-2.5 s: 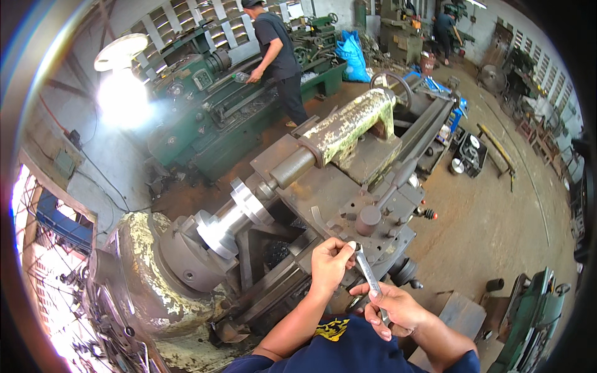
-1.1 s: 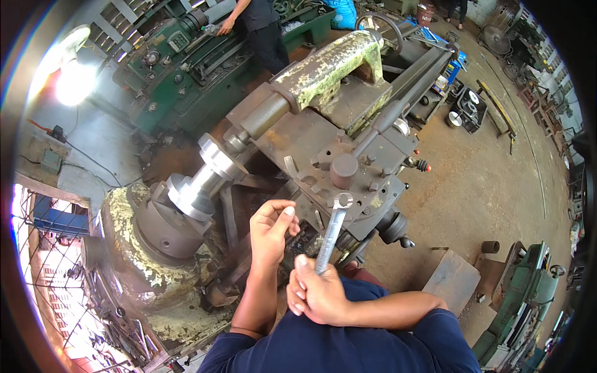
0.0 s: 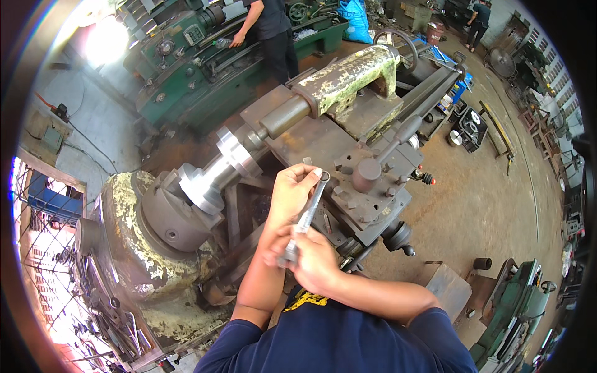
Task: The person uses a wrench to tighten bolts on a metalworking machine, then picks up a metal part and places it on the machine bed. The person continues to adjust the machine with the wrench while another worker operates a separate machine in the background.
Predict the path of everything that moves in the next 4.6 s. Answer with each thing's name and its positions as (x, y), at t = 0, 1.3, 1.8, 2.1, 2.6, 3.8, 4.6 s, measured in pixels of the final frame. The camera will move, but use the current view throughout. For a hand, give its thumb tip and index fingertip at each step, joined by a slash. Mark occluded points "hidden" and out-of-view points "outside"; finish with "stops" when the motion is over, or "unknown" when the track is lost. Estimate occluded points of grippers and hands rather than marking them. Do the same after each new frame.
silver combination wrench: (307, 216) (337, 220) (343, 215) (352, 212) (316, 218) (285, 203) (339, 218)
right hand: (297, 223)/(281, 226) (339, 241)/(328, 226) (347, 233)/(333, 224) (359, 221)/(346, 212) (306, 234)/(296, 233) (251, 205)/(243, 219) (342, 238)/(332, 226)

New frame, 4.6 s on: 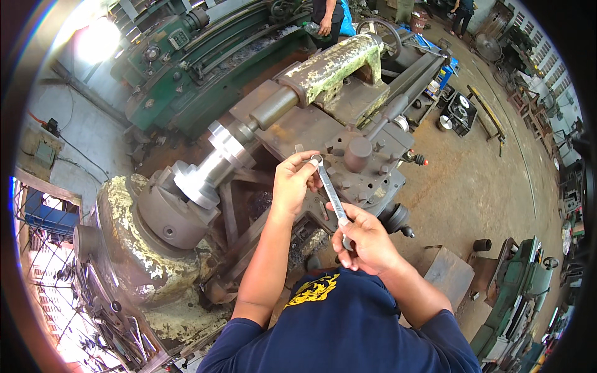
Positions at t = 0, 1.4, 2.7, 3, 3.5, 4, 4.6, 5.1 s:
silver combination wrench: (334, 200) (326, 199) (343, 209) (341, 210) (340, 210) (324, 214) (345, 222) (358, 221)
left hand: (314, 160)/(320, 155) (338, 206)/(309, 169) (327, 167)/(330, 167) (326, 167)/(329, 170) (342, 206)/(308, 155) (340, 207)/(307, 158) (329, 190)/(328, 186) (341, 180)/(342, 185)
right hand: (339, 219)/(328, 209) (307, 220)/(318, 242) (341, 219)/(332, 238) (335, 217)/(326, 237) (324, 228)/(334, 255) (297, 227)/(303, 252) (337, 236)/(330, 257) (355, 232)/(342, 245)

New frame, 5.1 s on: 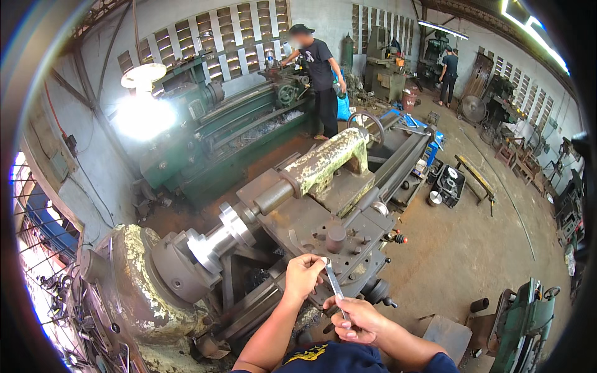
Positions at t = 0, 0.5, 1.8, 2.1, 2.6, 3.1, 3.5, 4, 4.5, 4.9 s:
silver combination wrench: (338, 291) (333, 298) (321, 293) (324, 297) (321, 285) (325, 284) (322, 286) (325, 280) (323, 281) (315, 266)
left hand: (325, 259)/(326, 263) (319, 267)/(318, 265) (325, 280)/(296, 243) (301, 267)/(295, 256) (310, 252)/(311, 252) (312, 249)/(315, 251) (309, 251)/(310, 254) (325, 280)/(300, 244) (326, 277)/(299, 244) (288, 242)/(290, 239)
right hand: (333, 299)/(323, 309) (320, 304)/(318, 322) (298, 309)/(305, 326) (299, 317)/(302, 327) (318, 291)/(305, 293) (323, 289)/(310, 293) (317, 291)/(312, 303) (318, 292)/(329, 312) (314, 292)/(322, 312) (312, 274)/(314, 292)

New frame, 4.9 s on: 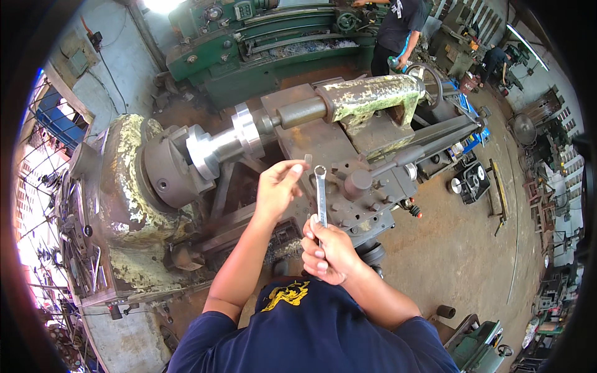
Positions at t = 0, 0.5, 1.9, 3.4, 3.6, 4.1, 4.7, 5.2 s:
silver combination wrench: (322, 207) (315, 209) (303, 210) (328, 226) (330, 227) (326, 231) (324, 232) (341, 240)
left hand: (301, 168)/(305, 165) (319, 166)/(320, 169) (328, 222)/(317, 170) (327, 188)/(330, 184) (329, 188)/(331, 185) (325, 218)/(305, 166) (334, 235)/(307, 174) (316, 212)/(315, 196)
right hand: (315, 215)/(310, 237) (303, 211)/(294, 230) (275, 210)/(282, 238) (328, 232)/(309, 236) (328, 232)/(311, 237) (307, 238)/(306, 263) (288, 257)/(300, 268) (324, 254)/(317, 263)

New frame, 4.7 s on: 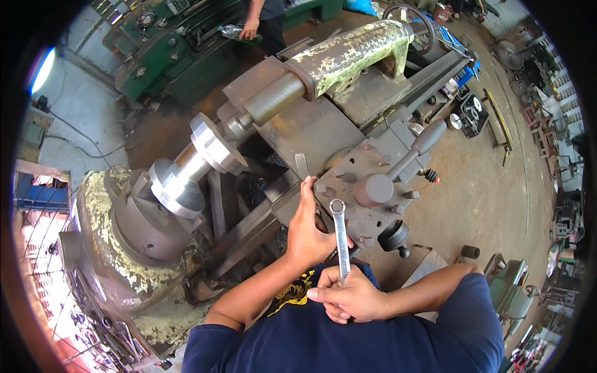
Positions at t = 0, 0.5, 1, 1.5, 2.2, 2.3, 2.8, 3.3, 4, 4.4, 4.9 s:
silver combination wrench: (342, 249) (364, 256) (360, 255) (362, 258) (358, 255) (358, 257) (354, 258) (345, 258) (337, 265) (339, 263) (329, 260)
left hand: (353, 239)/(303, 177) (327, 225)/(321, 205) (350, 210)/(348, 203) (347, 207)/(345, 203) (344, 209)/(341, 206) (344, 208)/(342, 207) (348, 208)/(344, 202) (349, 208)/(342, 204) (320, 223)/(299, 180) (341, 225)/(313, 172) (338, 225)/(305, 174)
right hand: (310, 291)/(326, 296) (348, 277)/(343, 285) (362, 270)/(347, 273) (366, 265)/(341, 268) (359, 267)/(337, 273) (358, 267)/(337, 272) (354, 273)/(332, 275) (341, 276)/(319, 279) (305, 274)/(303, 294) (301, 284)/(308, 302) (290, 277)/(299, 296)

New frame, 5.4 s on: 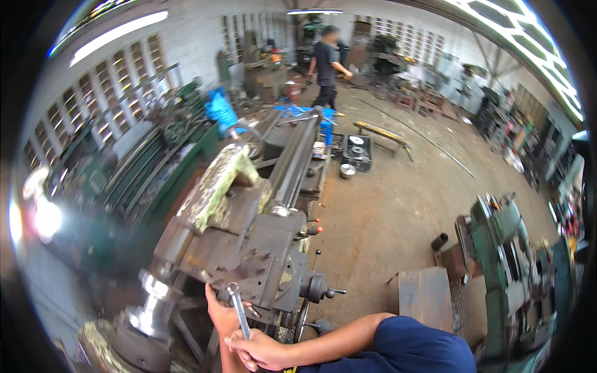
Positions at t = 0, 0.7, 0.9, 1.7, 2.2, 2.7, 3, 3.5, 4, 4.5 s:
silver combination wrench: (243, 319) (225, 312) (226, 310) (224, 306) (227, 305) (223, 305) (223, 305) (233, 308) (220, 305) (222, 294)
left hand: (244, 303)/(211, 283) (205, 273)/(206, 273) (208, 272)/(210, 272) (207, 272)/(209, 274) (205, 272)/(206, 274) (215, 291)/(207, 280) (230, 299)/(207, 283) (262, 309)/(216, 278) (207, 294)/(191, 279) (201, 272)/(202, 267)
right hand: (227, 340)/(230, 348) (222, 319)/(217, 320) (222, 322)/(218, 321) (221, 312)/(214, 316) (223, 312)/(220, 319) (207, 327)/(220, 336) (209, 331)/(222, 330) (219, 332)/(237, 341) (205, 326)/(214, 329) (213, 310)/(220, 323)

